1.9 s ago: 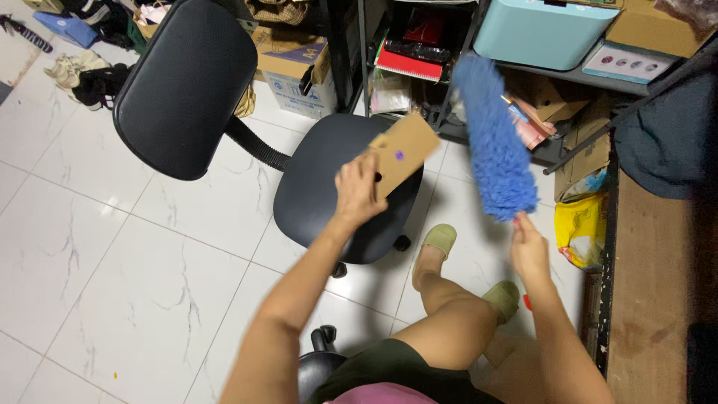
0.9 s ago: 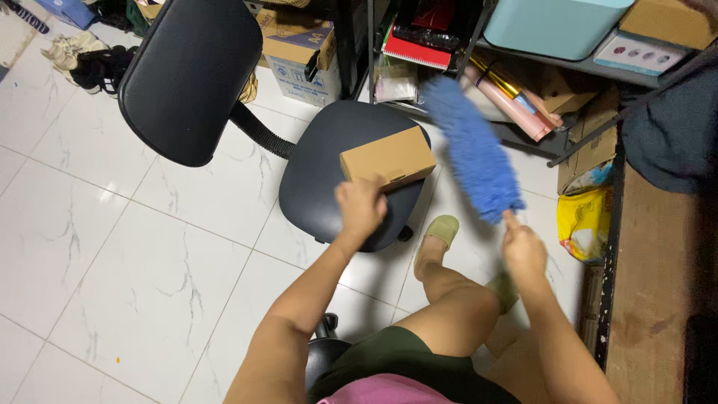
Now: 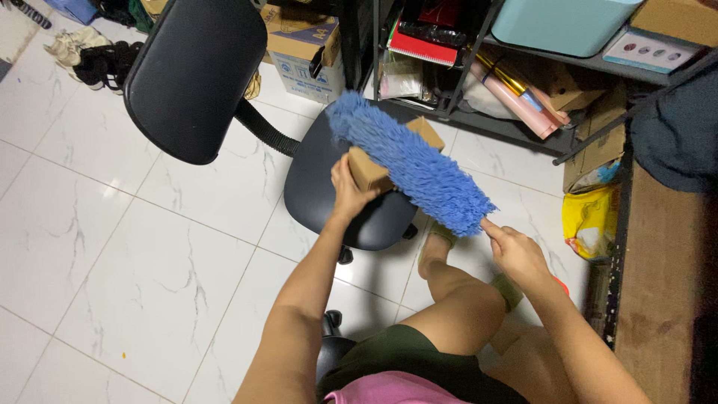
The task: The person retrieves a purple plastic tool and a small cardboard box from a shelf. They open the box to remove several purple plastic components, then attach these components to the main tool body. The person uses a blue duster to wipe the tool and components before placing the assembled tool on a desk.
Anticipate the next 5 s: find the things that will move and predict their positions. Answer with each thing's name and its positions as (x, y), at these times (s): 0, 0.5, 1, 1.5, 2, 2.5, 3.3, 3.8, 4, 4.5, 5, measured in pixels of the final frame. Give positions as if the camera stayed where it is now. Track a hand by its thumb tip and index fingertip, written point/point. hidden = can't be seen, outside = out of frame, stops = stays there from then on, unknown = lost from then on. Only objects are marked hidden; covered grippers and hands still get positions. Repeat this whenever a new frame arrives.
small brown cardboard box: (393, 155) (393, 157) (392, 160) (394, 160) (382, 138) (366, 161) (359, 183) (367, 167) (306, 160) (312, 168) (473, 170)
blue fluffy duster: (417, 171) (407, 171) (459, 151) (484, 157) (503, 147) (391, 150) (408, 173) (466, 141) (383, 209) (373, 172) (603, 188)
left hand: (379, 192)/(347, 152) (377, 196)/(350, 163) (379, 201)/(345, 166) (382, 202)/(343, 164) (380, 134)/(352, 126) (351, 148)/(372, 135) (320, 179)/(340, 174) (370, 195)/(329, 152) (312, 182)/(259, 164) (317, 191)/(257, 179) (447, 192)/(402, 160)
right hand: (498, 237)/(487, 220) (483, 242)/(474, 225) (502, 235)/(497, 216) (507, 231)/(502, 214) (509, 235)/(506, 223) (454, 241)/(451, 227) (480, 249)/(468, 227) (484, 221)/(482, 208) (441, 251)/(427, 237) (416, 219)/(413, 218) (594, 267)/(598, 250)

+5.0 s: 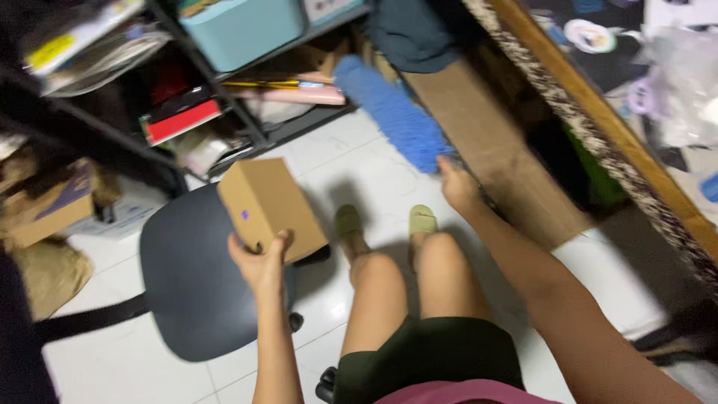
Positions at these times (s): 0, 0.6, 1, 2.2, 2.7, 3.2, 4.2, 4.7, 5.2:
small brown cardboard box: (271, 209) (452, 154) (499, 183) (536, 201) (534, 194) (513, 210) (526, 205) (448, 178) (213, 258)
blue fluffy duster: (398, 119) (489, 123) stops
left hand: (283, 231)/(232, 235) (458, 179)/(422, 170) (508, 218)/(483, 187) (411, 174)/(391, 147) (450, 221)/(442, 205) (502, 218)/(491, 215) (487, 215)/(479, 218) (403, 204)/(403, 214) (226, 280)/(231, 286)
right hand: (448, 171)/(440, 157) (473, 178)/(479, 169) (499, 209)/(499, 210) (421, 213)/(423, 191) (510, 226)/(532, 215) (514, 243)/(530, 229) (559, 215)/(554, 213) (499, 176)/(490, 177) (250, 209)/(248, 213)

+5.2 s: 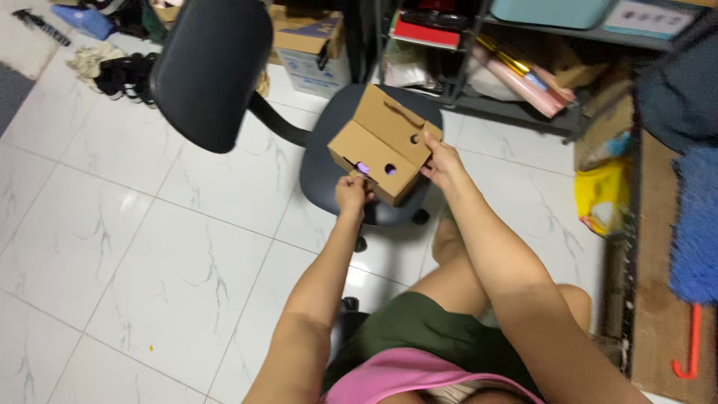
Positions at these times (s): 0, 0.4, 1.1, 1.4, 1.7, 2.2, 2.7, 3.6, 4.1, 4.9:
small brown cardboard box: (384, 147) (363, 138) (370, 178) (360, 184) (356, 184) (335, 198) (331, 203) (289, 210) (294, 204) (294, 204)
small round purple die with metal pin: hidden hidden hidden hidden hidden hidden hidden (368, 197) (412, 180) (417, 193)
left hand: (360, 172)/(359, 179) (377, 175)/(387, 162) (390, 210)/(407, 194) (397, 201)/(408, 194) (393, 200)/(402, 192) (342, 255)/(363, 238) (365, 221)/(363, 212) (351, 223)/(319, 155) (368, 197)/(370, 183) (357, 181)/(353, 184)
right hand: (427, 133)/(420, 136) (448, 149)/(442, 156) (414, 240)/(422, 229) (425, 219)/(426, 211) (426, 186)/(416, 176) (411, 198)/(400, 189) (430, 212)/(429, 212) (363, 212)/(371, 184) (410, 189)/(410, 169) (418, 203)/(418, 179)

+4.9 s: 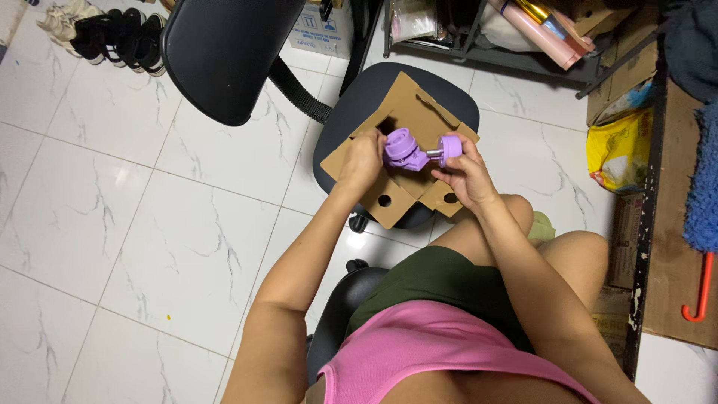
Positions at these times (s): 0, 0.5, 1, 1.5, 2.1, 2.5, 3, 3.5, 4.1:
small brown cardboard box: (399, 154) (399, 154) (399, 154) (399, 154) (399, 154) (399, 154) (404, 129) (394, 145) (394, 148)
purple slide with two round dies: (404, 153) (427, 152) (449, 162) (472, 133) (517, 131) hidden (374, 82) (362, 84) (336, 95)
small round purple die with metal pin: (449, 149) (455, 151) (464, 156) (499, 144) (508, 175) (455, 131) (438, 148) (413, 170) (379, 159)
left hand: (385, 139)/(379, 142) (391, 169)/(390, 161) (411, 211)/(418, 199) (471, 210)/(411, 153) (425, 195)/(401, 132) (363, 154)/(314, 122) (360, 175)/(329, 161) (346, 172)/(314, 162) (338, 174)/(308, 170)
right hand: (451, 160)/(449, 134) (455, 158)/(445, 136) (452, 165)/(447, 144) (462, 144)/(495, 115) (461, 177)/(522, 134) (445, 138)/(449, 118) (420, 162)/(427, 139) (423, 184)/(405, 160) (389, 167)/(374, 149)

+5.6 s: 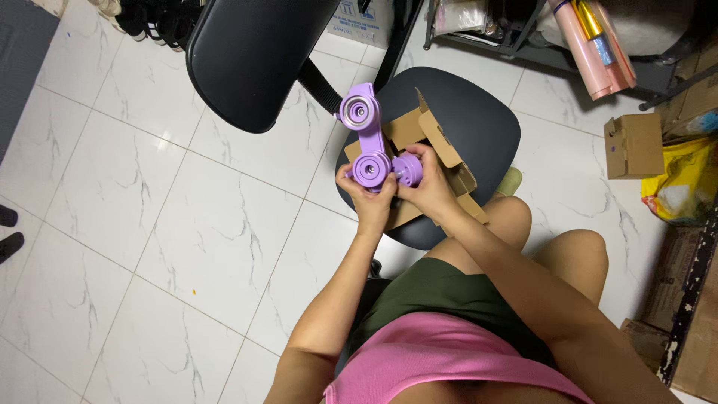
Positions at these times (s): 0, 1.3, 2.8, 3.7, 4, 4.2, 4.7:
small brown cardboard box: (421, 166) (423, 164) (428, 159) (409, 141) stops
purple slide with two round dies: (367, 139) (364, 155) (368, 148) (421, 208) (423, 219) (423, 219) (436, 220)
small round purple die with metal pin: (407, 169) (398, 189) (396, 184) (422, 270) (419, 281) (418, 284) (425, 287)
left hand: (393, 174)/(354, 164) (387, 187)/(352, 176) (388, 184)/(355, 169) (403, 260)/(382, 209) (397, 268)/(381, 219) (397, 268)/(382, 218) (403, 268)/(392, 216)
right hand: (392, 185)/(411, 147) (399, 142)/(392, 131) (397, 143)/(390, 125) (496, 160)/(484, 155) (502, 178)/(485, 167) (497, 188)/(480, 170) (519, 182)/(511, 169)

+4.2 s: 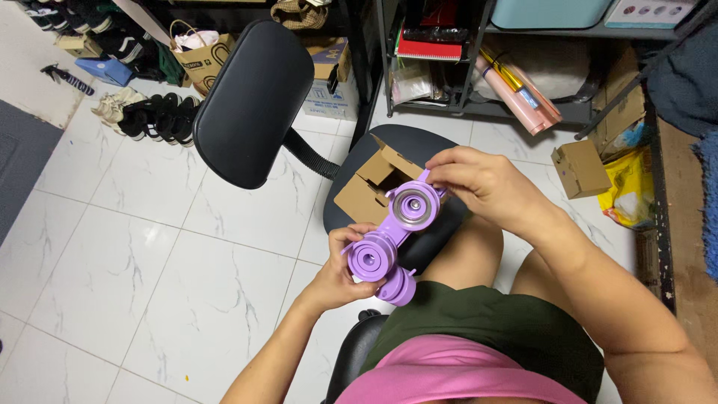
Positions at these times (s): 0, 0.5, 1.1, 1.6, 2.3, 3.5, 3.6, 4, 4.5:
purple slide with two round dies: (394, 230) (406, 230) (597, 214) outside outside outside outside outside outside
small round purple die with metal pin: (397, 286) (404, 287) (582, 298) outside outside stops
left hand: (381, 285)/(361, 237) (386, 283)/(369, 235) (549, 273)/(549, 209) outside outside outside outside outside outside
right hand: (446, 190)/(429, 177) (463, 184)/(455, 175) (536, 335)/(602, 264) outside outside outside unknown

